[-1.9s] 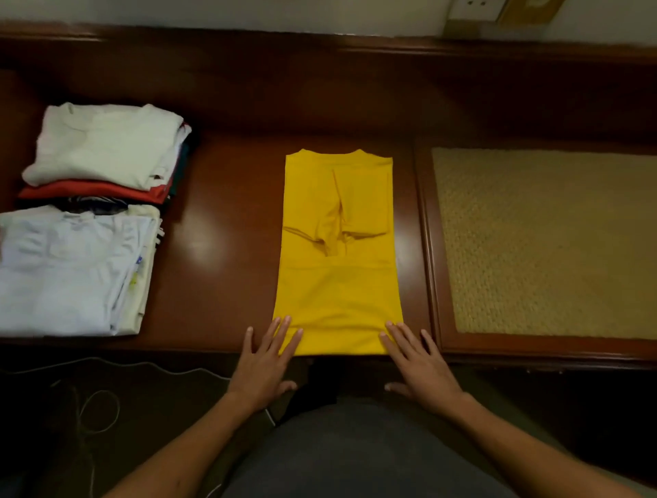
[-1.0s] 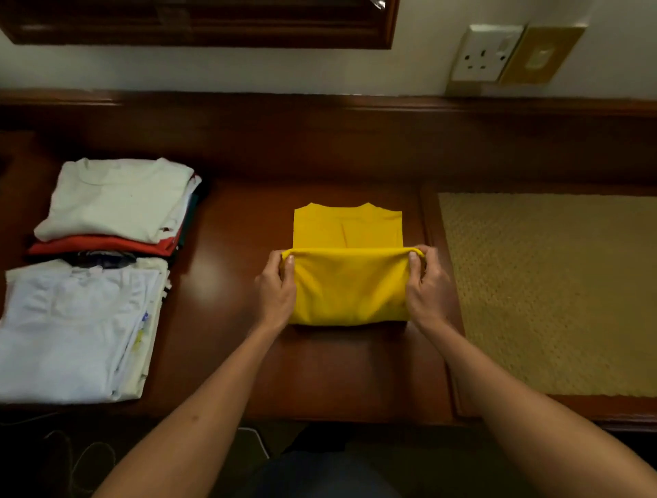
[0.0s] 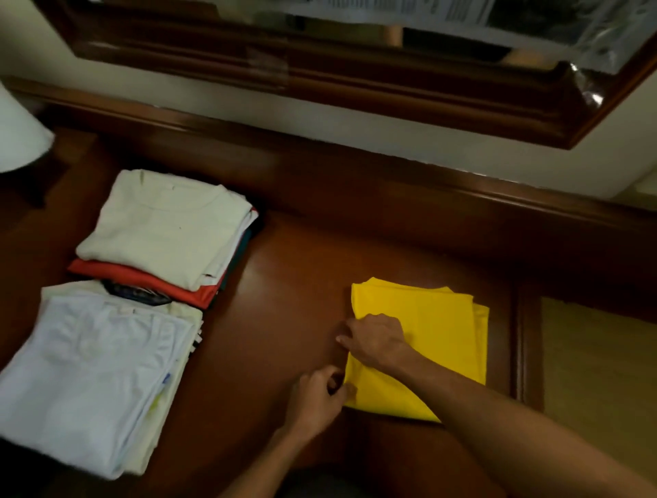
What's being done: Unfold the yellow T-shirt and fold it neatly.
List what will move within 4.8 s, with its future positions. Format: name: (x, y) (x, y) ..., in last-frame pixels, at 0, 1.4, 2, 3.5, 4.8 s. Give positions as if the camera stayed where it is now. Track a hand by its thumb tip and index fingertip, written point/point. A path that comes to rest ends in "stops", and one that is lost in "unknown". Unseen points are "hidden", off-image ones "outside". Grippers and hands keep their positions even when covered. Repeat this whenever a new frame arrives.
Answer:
yellow T-shirt: (419, 347) (392, 377) (400, 374) (124, 348) (96, 405)
left hand: (352, 382)/(345, 374) (344, 326)/(340, 330) (359, 320)/(335, 317) outside outside/(44, 376)
right hand: (338, 332)/(353, 326) (466, 344)/(470, 348) (475, 373)/(484, 384) (83, 411)/(141, 343) (26, 450)/(155, 400)

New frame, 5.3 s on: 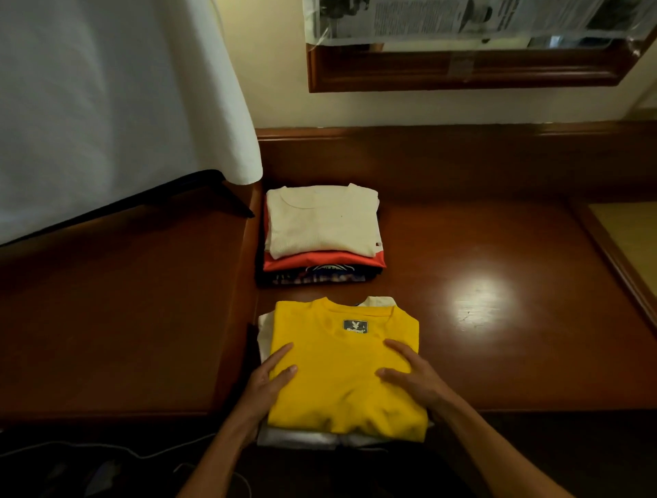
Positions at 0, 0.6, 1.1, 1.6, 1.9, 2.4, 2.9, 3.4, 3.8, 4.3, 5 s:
yellow T-shirt: (347, 370) outside outside outside outside outside outside outside outside outside outside
stack of folded white clothes: (337, 384) (488, 464) outside outside outside outside outside outside outside outside outside
left hand: (299, 369)/(296, 343) (498, 477)/(501, 419) outside outside outside outside outside outside outside outside outside
right hand: (377, 366)/(382, 340) outside/(608, 460) outside outside outside outside outside outside outside outside outside

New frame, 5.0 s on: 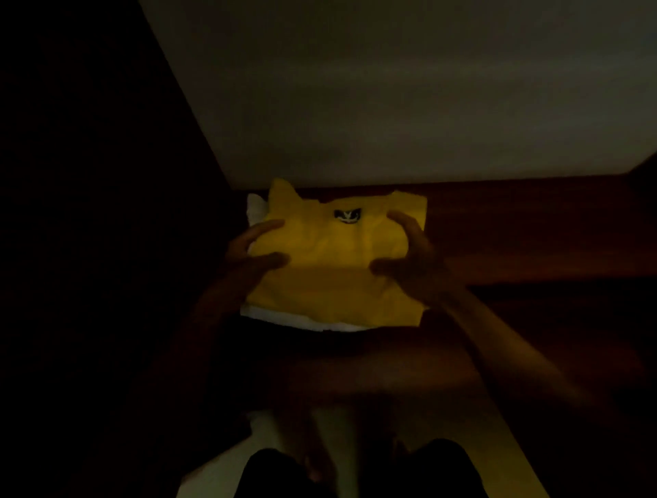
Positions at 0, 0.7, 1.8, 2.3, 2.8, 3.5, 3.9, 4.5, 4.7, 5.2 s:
yellow T-shirt: (339, 261) (309, 252) (282, 233) (282, 233) (282, 233) hidden hidden hidden hidden hidden
stack of folded white clothes: (326, 271) (304, 276) (270, 275) (270, 275) (270, 275) hidden hidden hidden hidden hidden
left hand: (291, 253)/(283, 220) (280, 263)/(258, 241) (259, 287)/(241, 277) outside outside unknown
right hand: (370, 263)/(389, 211) (342, 253)/(357, 227) (307, 268)/(323, 239) (319, 474)/(300, 433) outside unknown

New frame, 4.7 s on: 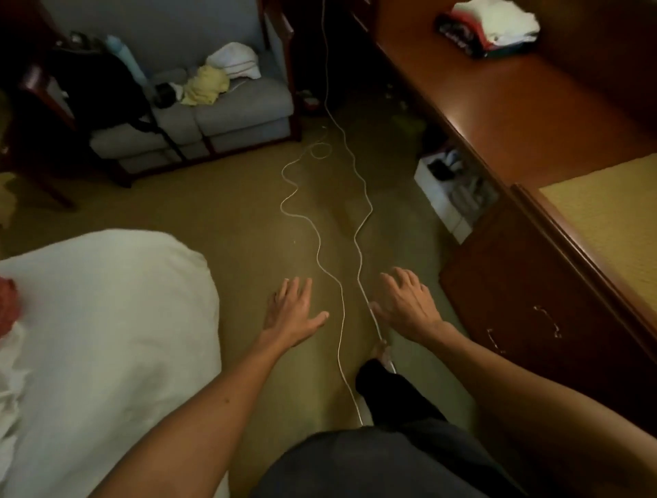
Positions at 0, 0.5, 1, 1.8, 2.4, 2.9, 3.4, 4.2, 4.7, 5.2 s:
stack of cream, red and dark clothes: (491, 27) (491, 27) (491, 27) (491, 27) (487, 26) (488, 31) (489, 47) (485, 41) (470, 42) (451, 73)
left hand: (327, 311)/(307, 275) (336, 159)/(325, 137) (366, 70)/(368, 53) (455, 11)/outside (481, 10)/(486, 7) (482, 13)/(487, 16) (485, 18)/(486, 19) (480, 14)/(492, 4) (469, 15)/(482, 7) (463, 43)/(474, 46)
right hand: (372, 304)/(383, 274) (378, 153)/(388, 136) (396, 76)/(413, 68) (467, 27)/(486, 24) (487, 20)/(508, 25) (487, 25)/(508, 33) (507, 32)/(527, 53) (492, 36)/(518, 42) (476, 41)/(493, 38) (443, 72)/(462, 74)

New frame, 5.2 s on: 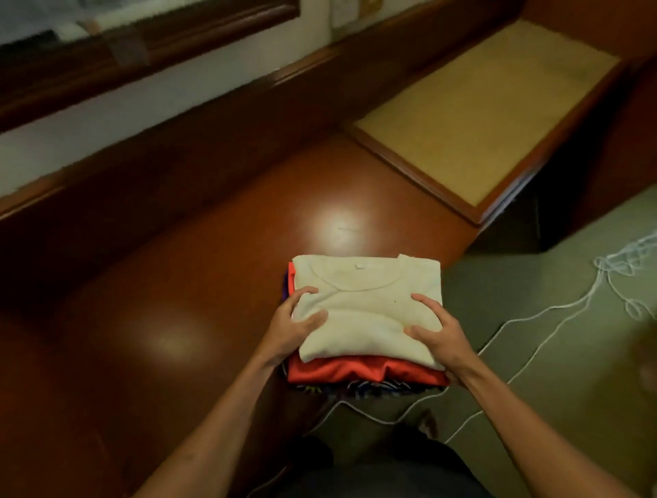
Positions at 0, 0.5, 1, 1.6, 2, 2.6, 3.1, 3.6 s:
stack of cream, red and dark clothes: (366, 321) outside outside outside outside outside outside outside
left hand: (328, 313)/(322, 294) (607, 316)/(596, 279) outside outside outside outside outside outside
right hand: (408, 329)/(410, 298) outside outside outside outside outside outside outside

